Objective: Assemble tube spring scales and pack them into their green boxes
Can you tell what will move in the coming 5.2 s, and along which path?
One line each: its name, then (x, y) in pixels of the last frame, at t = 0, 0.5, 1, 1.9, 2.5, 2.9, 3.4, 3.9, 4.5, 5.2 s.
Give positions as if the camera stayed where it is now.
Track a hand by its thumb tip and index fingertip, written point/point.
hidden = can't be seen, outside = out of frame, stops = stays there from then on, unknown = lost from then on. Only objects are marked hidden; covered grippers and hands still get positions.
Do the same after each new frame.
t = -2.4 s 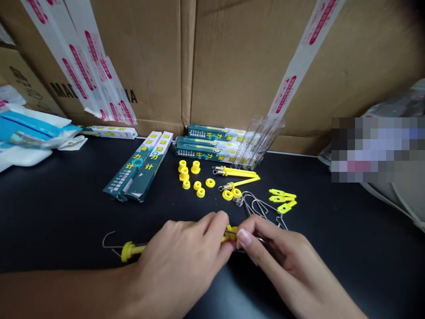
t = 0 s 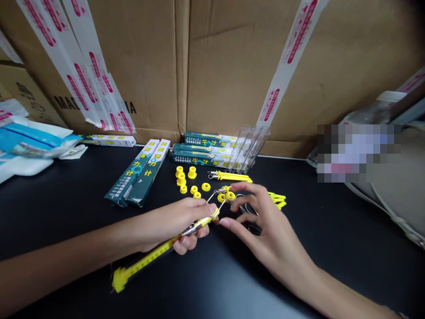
yellow tube spring scale: (169, 246) (165, 246) (162, 253) (162, 256) (163, 258) (163, 256) (164, 256) (164, 256) (170, 261) (173, 262)
left hand: (226, 206)/(210, 219) (224, 221)/(209, 237) (221, 228)/(208, 240) (230, 230)/(213, 250) (241, 221)/(198, 247) (237, 225)/(197, 248) (233, 224)/(195, 249) (234, 212)/(200, 251) (223, 201)/(208, 268) (224, 202)/(212, 259)
right hand: (224, 217)/(228, 194) (216, 236)/(217, 237) (214, 238)/(224, 251) (213, 249)/(230, 258) (224, 236)/(235, 261) (226, 242)/(237, 264) (228, 249)/(236, 270) (226, 239)/(229, 256) (232, 262)/(237, 275) (226, 261)/(218, 215)

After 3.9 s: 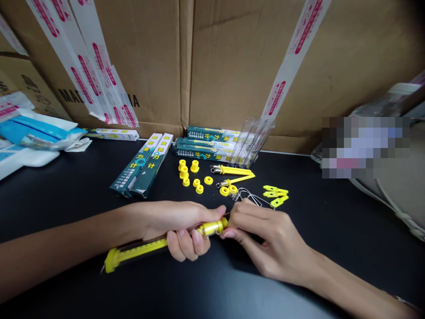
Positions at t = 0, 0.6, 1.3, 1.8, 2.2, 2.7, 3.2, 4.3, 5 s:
yellow tube spring scale: (167, 242) (173, 246) (176, 247) (187, 252) (187, 250) (194, 240) (207, 208) (213, 201) (214, 203)
left hand: (236, 201)/(203, 238) (225, 191)/(210, 254) (227, 192)/(214, 246) (246, 222)/(232, 238) (257, 223)/(229, 236) (244, 210)/(239, 222) (216, 157)/(225, 165) (204, 153)/(201, 147) (200, 168)/(207, 161)
right hand: (228, 228)/(231, 244) (234, 249)/(239, 259) (228, 249)/(221, 204) (240, 233)/(228, 210) (236, 233)/(223, 215) (244, 211)/(247, 181) (213, 268)/(209, 205) (227, 231)/(209, 214) (239, 198)/(207, 214)

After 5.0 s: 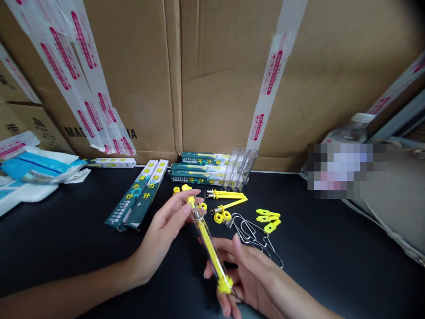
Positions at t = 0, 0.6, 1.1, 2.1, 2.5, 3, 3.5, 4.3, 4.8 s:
yellow tube spring scale: (206, 237) (220, 248) (240, 232) (248, 207) (243, 202) (241, 205) (254, 195) (247, 204) (254, 140)
left hand: (192, 202)/(199, 193) (215, 249)/(216, 223) (218, 292)/(222, 224) (205, 234)/(205, 256) (180, 215)/(186, 218) (173, 215)/(174, 223) (179, 165)/(178, 167) (212, 157)/(215, 148) (228, 213)/(229, 199)
right hand: (228, 233)/(200, 249) (223, 253)/(204, 271) (249, 237)/(217, 247) (247, 211)/(238, 193) (271, 185)/(252, 190) (271, 187)/(251, 192) (283, 179)/(263, 183) (269, 183)/(252, 187) (253, 97)/(245, 126)

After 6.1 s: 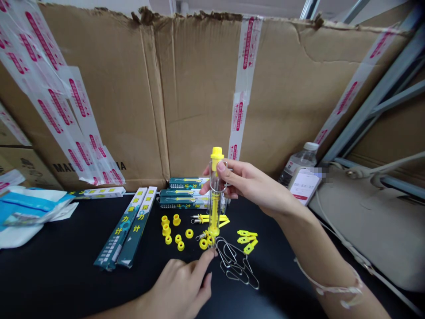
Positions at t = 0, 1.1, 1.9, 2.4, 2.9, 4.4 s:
yellow tube spring scale: (215, 195) (219, 198) (208, 208) (195, 215) (189, 213) (195, 231)
left hand: (203, 275)/(218, 253) (198, 271)/(215, 252) (196, 246)/(198, 222) (202, 217)/(207, 218) (193, 208)/(197, 210) (196, 238)/(204, 241)
right hand: (212, 162)/(206, 178) (217, 171)/(206, 176) (207, 190)/(195, 189) (199, 198)/(182, 194) (197, 201)/(195, 199) (203, 194)/(191, 191)

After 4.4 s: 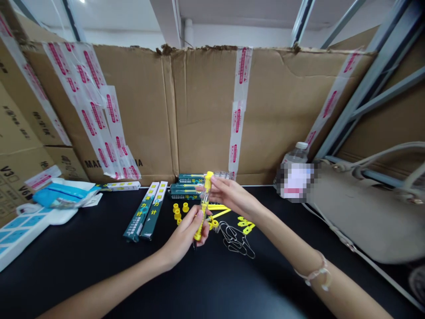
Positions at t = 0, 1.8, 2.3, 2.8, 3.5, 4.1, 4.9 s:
yellow tube spring scale: (203, 206) (249, 178) (258, 177) (254, 180) (235, 186) (207, 204) (247, 179)
long green and white box: (195, 178) (195, 178) (195, 178) (202, 161) (180, 169) (182, 214) (188, 209)
clear plastic tube: hidden hidden hidden hidden (212, 208) (206, 209) (229, 186)
left hand: (204, 210)/(210, 217) (188, 242)/(192, 232) (201, 185)/(206, 176) (192, 171)/(192, 162) (181, 181)/(176, 171) (186, 227)/(180, 213) (188, 231)/(185, 210)
right hand: (210, 177)/(200, 179) (251, 173)/(240, 178) (261, 172)/(251, 177) (232, 188)/(247, 180) (236, 204)/(238, 198) (213, 210)/(213, 206) (233, 190)/(240, 187)

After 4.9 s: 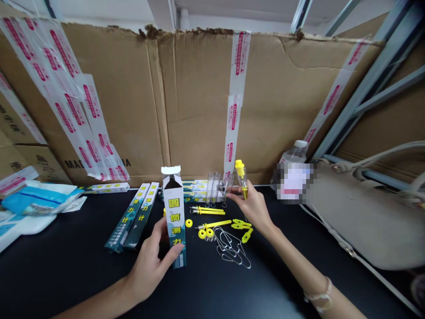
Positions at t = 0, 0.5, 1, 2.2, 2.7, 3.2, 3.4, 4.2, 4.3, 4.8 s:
yellow tube spring scale: (242, 181) (243, 180) (240, 182) (250, 194) (271, 196) (272, 213) (278, 218) (273, 209) (271, 211) (246, 199)
long green and white box: (175, 220) (175, 231) (170, 241) (166, 254) (163, 242) (165, 246) (166, 249) (165, 247) (164, 246) (166, 248)
left hand: (177, 241)/(174, 217) (178, 235)/(177, 215) (176, 230)/(177, 216) (177, 255)/(179, 228) (177, 252)/(174, 228) (180, 253)/(177, 231) (180, 256)/(177, 233) (178, 252)/(175, 230) (178, 252)/(175, 230) (179, 256)/(176, 233)
right hand: (228, 193)/(236, 189) (226, 192)/(235, 190) (226, 192)/(233, 191) (215, 212)/(234, 197) (223, 202)/(255, 194) (216, 210)/(248, 210) (219, 208)/(250, 210) (219, 212)/(244, 208) (218, 215)/(242, 211) (227, 203)/(234, 200)

